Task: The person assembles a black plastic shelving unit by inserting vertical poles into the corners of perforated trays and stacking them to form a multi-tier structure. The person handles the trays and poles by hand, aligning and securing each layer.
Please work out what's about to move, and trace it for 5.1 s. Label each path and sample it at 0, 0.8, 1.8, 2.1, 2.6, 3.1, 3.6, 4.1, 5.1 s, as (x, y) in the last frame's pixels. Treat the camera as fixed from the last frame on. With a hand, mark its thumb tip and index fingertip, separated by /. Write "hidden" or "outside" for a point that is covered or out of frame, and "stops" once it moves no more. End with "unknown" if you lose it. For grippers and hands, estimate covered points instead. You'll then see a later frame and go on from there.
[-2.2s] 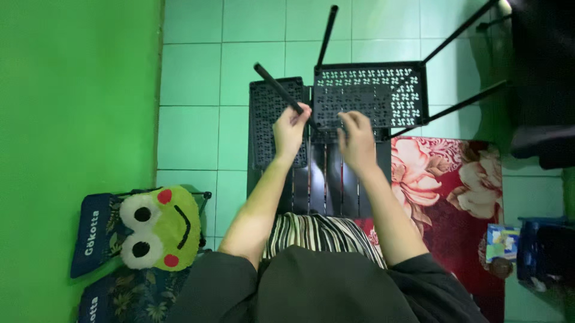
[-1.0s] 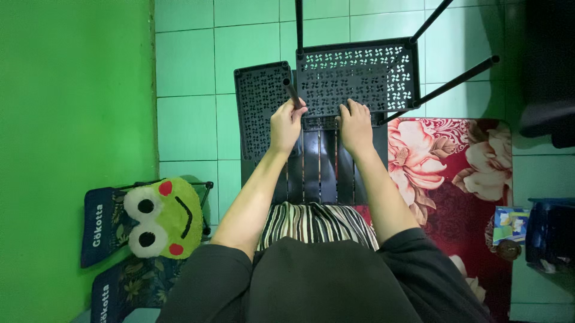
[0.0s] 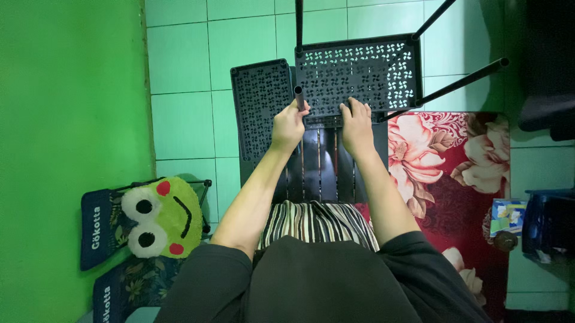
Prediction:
black plastic pole: (300, 102) (306, 96) (301, 96) (303, 96) (304, 93) (306, 94) (309, 92) (333, 86) (333, 86)
black perforated tray: (261, 108) (261, 108) (261, 108) (261, 108) (261, 108) (261, 108) (261, 108) (276, 101) (224, 107)
left hand: (301, 110)/(305, 104) (302, 112)/(308, 106) (309, 112)/(305, 108) (309, 111)/(307, 109) (306, 110)/(307, 109) (305, 110)/(307, 109) (315, 114)/(308, 105) (258, 140)/(246, 132) (206, 134)/(205, 126)
right hand: (347, 120)/(343, 104) (348, 120)/(344, 105) (354, 128)/(358, 104) (354, 128)/(359, 104) (353, 129)/(359, 103) (354, 129)/(359, 103) (354, 130)/(361, 101) (313, 141)/(318, 137) (283, 131)/(285, 117)

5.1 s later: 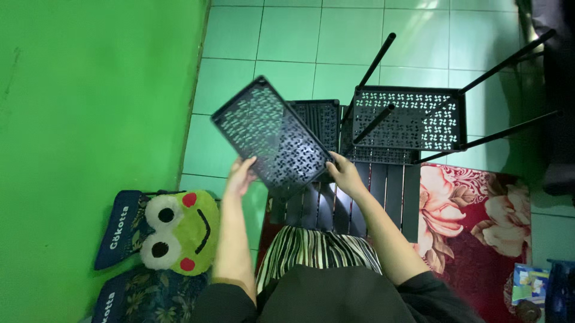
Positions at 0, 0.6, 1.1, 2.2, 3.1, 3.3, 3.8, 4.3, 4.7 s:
black perforated tray: (272, 136) (242, 106) (470, 25) (518, 39) (502, 49) (499, 51) (500, 51) (501, 51) (515, 55)
left hand: (253, 158)/(252, 151) (257, 128)/(260, 121) (362, 115)/(341, 84) (371, 110)/(364, 96) (370, 108)/(367, 95) (369, 108)/(366, 95) (368, 108)/(364, 97) (369, 110)/(366, 98) (391, 113)/(366, 86)
right hand: (327, 164)/(329, 151) (290, 155)/(284, 132) (477, 96)/(486, 88) (533, 99)/(541, 100) (522, 104)/(532, 105) (520, 106)/(530, 105) (522, 107)/(532, 106) stops

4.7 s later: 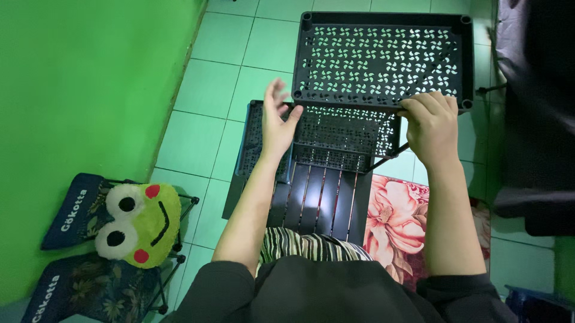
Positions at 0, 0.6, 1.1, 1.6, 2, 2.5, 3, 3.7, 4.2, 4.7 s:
black perforated tray: (383, 61) (389, 62) (388, 66) (387, 69) (390, 69) (388, 66) (361, 68) (354, 70) (363, 72) (372, 76)
left hand: (304, 106)/(284, 82) (383, 108)/(386, 101) (388, 107)/(388, 103) (379, 109)/(385, 104) (377, 109)/(383, 105) (382, 108)/(384, 102) (268, 115)/(254, 101) (281, 105)/(273, 96) (280, 106)/(274, 97) (286, 116)/(253, 89)
right hand: (401, 109)/(404, 107) (431, 120)/(451, 101) (433, 123)/(466, 105) (435, 120)/(459, 108) (439, 122)/(470, 104) (441, 119)/(459, 102) (349, 115)/(343, 99) (274, 99)/(267, 91) (280, 101)/(269, 94) (353, 111)/(341, 87)

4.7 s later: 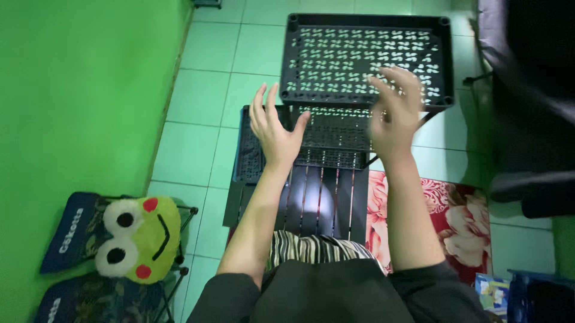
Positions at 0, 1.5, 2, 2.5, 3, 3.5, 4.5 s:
black perforated tray: (367, 61) (367, 61) (367, 61) (367, 61) (367, 61) (381, 107) (387, 115)
left hand: (308, 113)/(275, 87) (394, 233)/(359, 207) (457, 213)/(422, 196) (565, 124)/(556, 99) outside (534, 56)/(530, 34) (538, 58)/(533, 37)
right hand: (381, 104)/(370, 80) (495, 178)/(506, 161) (526, 169)/(531, 150) (542, 110)/(542, 95) (499, 64)/(499, 38) (499, 65)/(493, 48) (503, 61)/(503, 46)

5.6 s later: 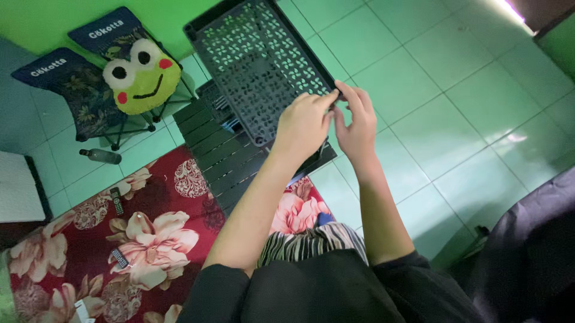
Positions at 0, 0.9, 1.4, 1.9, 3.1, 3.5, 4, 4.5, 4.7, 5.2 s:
black perforated tray: (261, 68) (283, 20) (283, 20) (283, 20) (283, 20) (283, 20) (283, 20) (283, 20) (250, 35) (249, 43)
left hand: (330, 113)/(335, 91) (165, 105)/(152, 78) (151, 64)/(145, 40) (157, 20)/outside outside outside outside outside outside outside
right hand: (341, 109)/(340, 82) (195, 110)/(197, 89) (187, 80)/(200, 61) (186, 60)/(200, 48) (180, 24)/(195, 22) outside outside outside outside outside

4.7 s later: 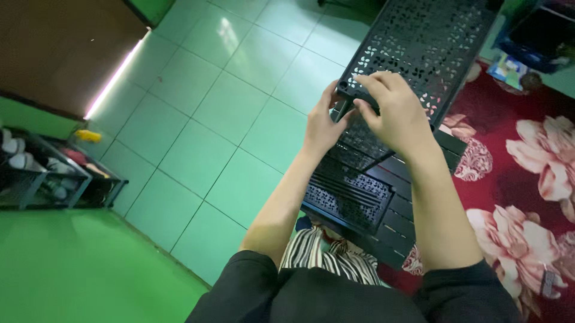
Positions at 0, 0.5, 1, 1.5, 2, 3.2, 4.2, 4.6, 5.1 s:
black perforated tray: (420, 49) (423, 57) stops
left hand: (355, 112)/(336, 80) (355, 104)/(343, 78) (348, 105)/(344, 79) (341, 106)/(342, 79) (340, 106)/(342, 80) (346, 100)/(347, 88) (347, 100)/(350, 89) (347, 100)/(350, 88) (348, 104)/(352, 89)
right hand: (359, 102)/(357, 77) (361, 103)/(349, 80) (362, 103)/(350, 85) (361, 105)/(347, 87) (362, 105)/(348, 88) (362, 104)/(347, 87) (363, 105)/(348, 86) stops

